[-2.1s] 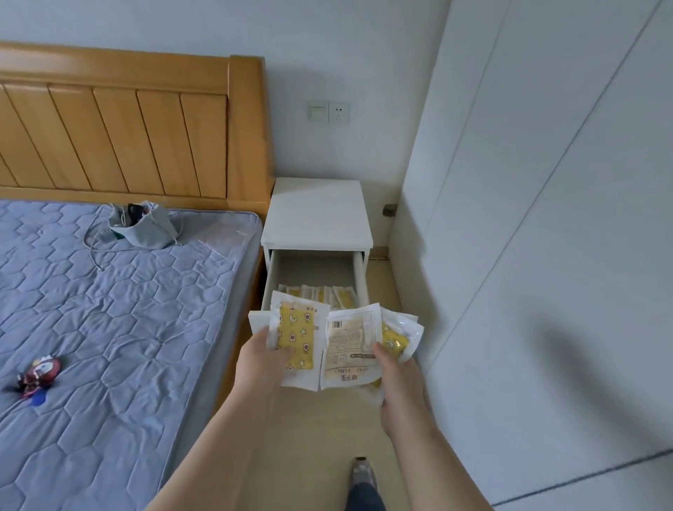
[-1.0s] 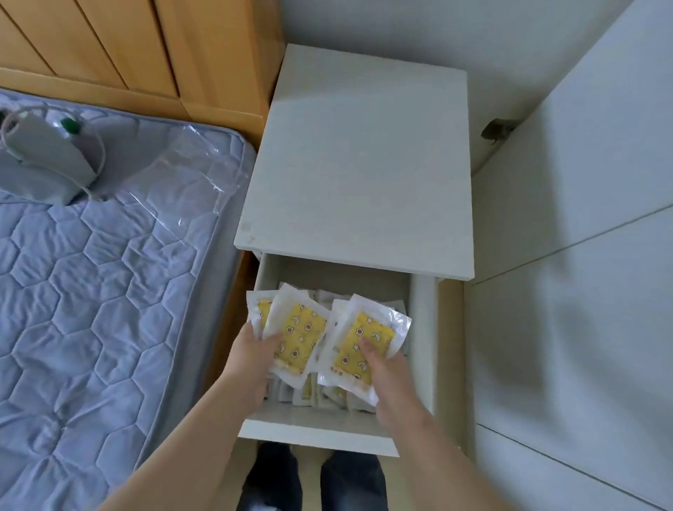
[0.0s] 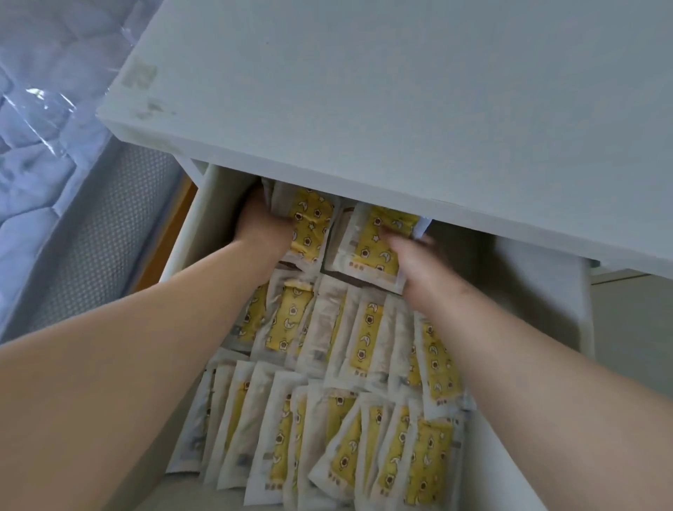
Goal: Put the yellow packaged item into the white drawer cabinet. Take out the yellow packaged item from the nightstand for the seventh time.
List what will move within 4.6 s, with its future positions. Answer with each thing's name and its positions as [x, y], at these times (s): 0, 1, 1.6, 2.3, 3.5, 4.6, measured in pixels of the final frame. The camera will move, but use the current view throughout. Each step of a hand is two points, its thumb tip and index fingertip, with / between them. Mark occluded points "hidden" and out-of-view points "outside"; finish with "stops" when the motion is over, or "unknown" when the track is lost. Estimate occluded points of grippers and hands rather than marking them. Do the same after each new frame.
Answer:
first bunch of yellow-and-white packets: [342, 234] [328, 235] [328, 245] [328, 245] hidden hidden
left hand: [293, 214]/[281, 189] [331, 258]/[335, 225] [338, 357]/[330, 274] unknown
right hand: [373, 224]/[381, 230] [378, 236]/[396, 241] [397, 332]/[412, 331] unknown

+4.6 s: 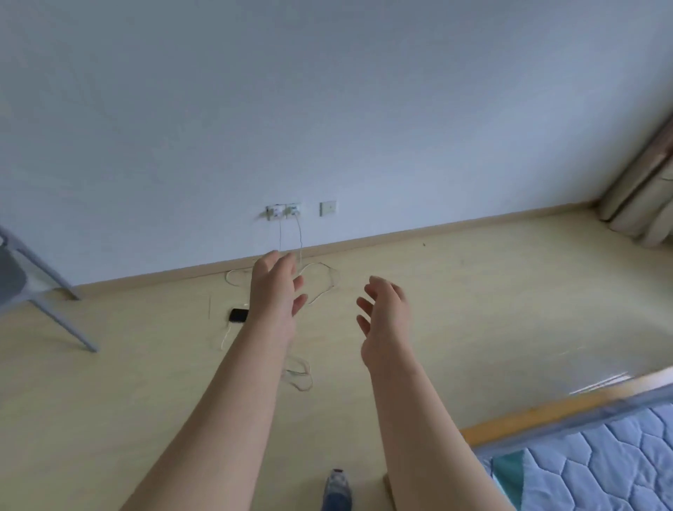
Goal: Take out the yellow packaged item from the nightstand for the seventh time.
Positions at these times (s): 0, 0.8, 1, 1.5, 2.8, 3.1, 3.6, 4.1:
left hand: [289, 249]/[282, 243] [467, 76]/[467, 74] [542, 89]/[545, 89] [667, 90]/[671, 89] outside outside outside outside
right hand: [369, 278]/[369, 275] [507, 96]/[506, 93] [566, 114]/[565, 110] outside outside outside outside outside

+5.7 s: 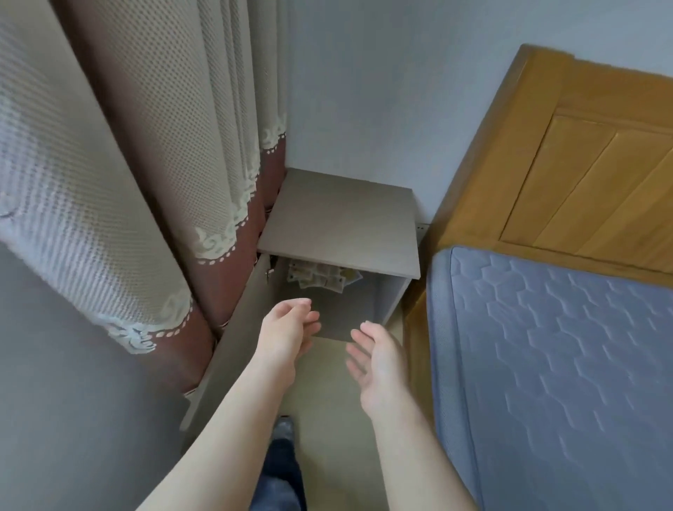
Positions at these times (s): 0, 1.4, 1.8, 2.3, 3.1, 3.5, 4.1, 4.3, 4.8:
loose pile of yellow-and-white packets: [319, 276] [319, 276] [319, 276] [319, 276] [306, 272] [307, 279] stops
left hand: [307, 299]/[314, 298] [299, 309]/[298, 305] [306, 314]/[303, 302] [310, 316]/[304, 302] [305, 313]/[304, 303] [298, 313]/[302, 306] stops
right hand: [361, 324]/[359, 322] [329, 301]/[327, 304] [330, 299]/[332, 295] [310, 290]/[314, 276] [304, 290]/[310, 277] [313, 308]/[313, 299] [305, 274]/[305, 259] [300, 272]/[305, 258] [291, 286]/[297, 266]

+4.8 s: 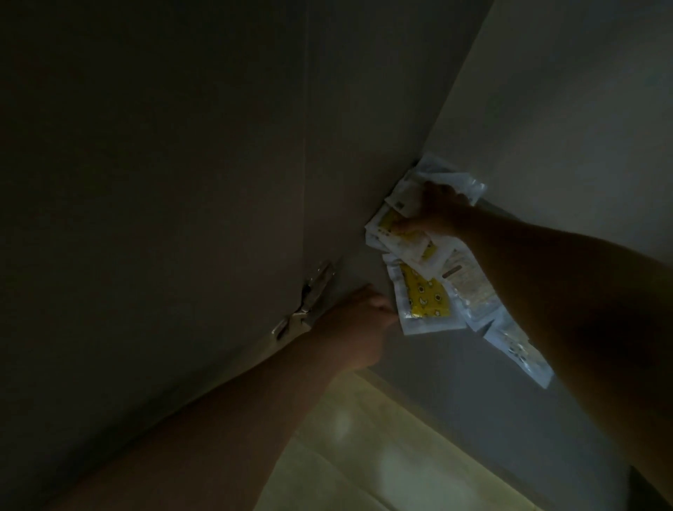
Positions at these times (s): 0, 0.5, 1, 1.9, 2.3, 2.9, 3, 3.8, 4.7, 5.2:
second bunch of yellow-and-white packets: hidden hidden hidden [465, 355] [471, 387] [480, 395] [480, 393] [475, 401] [435, 393] [485, 453]
loose pile of yellow-and-white packets: [421, 232] [419, 248] [420, 251] [451, 284] stops
left hand: [373, 326]/[395, 310] [378, 329]/[398, 313] [382, 320]/[384, 312] [407, 335]/[415, 296] [429, 393]/[421, 363] [407, 440]/[451, 389] [432, 422]/[479, 376] [449, 438]/[510, 407] [407, 403]/[431, 366] [477, 467]/[465, 396]
right hand: [386, 229]/[421, 184] [410, 232]/[436, 191] [414, 273]/[445, 249] [452, 370]/[492, 320] [479, 389]/[514, 336] [499, 478]/[539, 382] [495, 471]/[536, 374] [482, 452]/[523, 376] [437, 426]/[457, 340] [508, 456]/[495, 408]

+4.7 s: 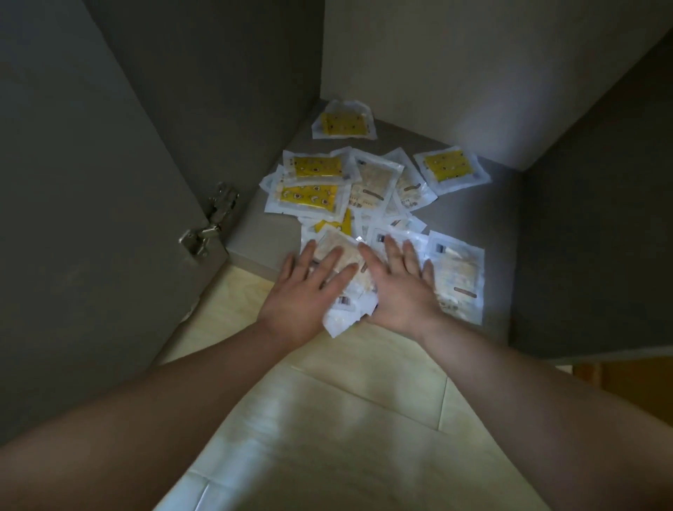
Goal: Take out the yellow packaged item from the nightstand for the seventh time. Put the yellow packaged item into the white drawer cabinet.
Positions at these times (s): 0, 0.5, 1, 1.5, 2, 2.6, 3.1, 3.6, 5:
left hand: [325, 293]/[344, 262] [335, 284]/[334, 247] unknown
right hand: [356, 308]/[363, 236] [363, 276]/[360, 253] unknown

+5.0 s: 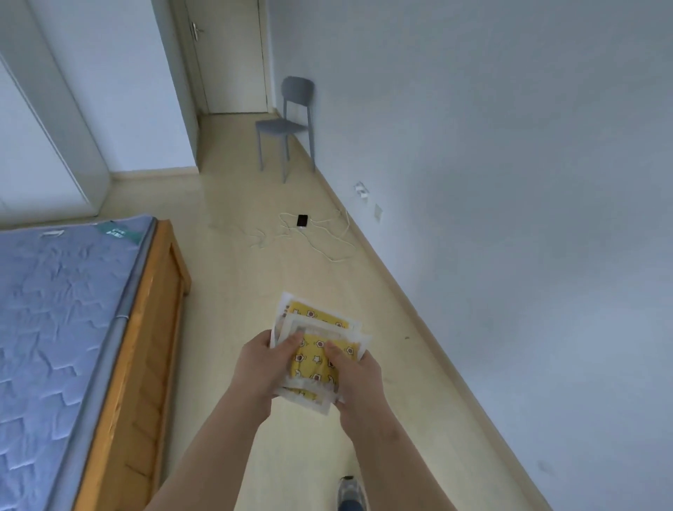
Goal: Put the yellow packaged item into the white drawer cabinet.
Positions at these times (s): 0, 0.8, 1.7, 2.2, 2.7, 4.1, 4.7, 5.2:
second bunch of yellow-and-white packets: [316, 353] [234, 152] [168, 106] [94, 91] outside outside outside outside
left hand: [306, 325]/[304, 332] [225, 142]/[225, 144] [160, 102]/[161, 104] [76, 87]/[83, 89] outside outside outside outside
right hand: [322, 344]/[322, 336] [239, 152]/[238, 150] [169, 103]/[168, 103] [95, 90]/[94, 89] outside outside outside outside

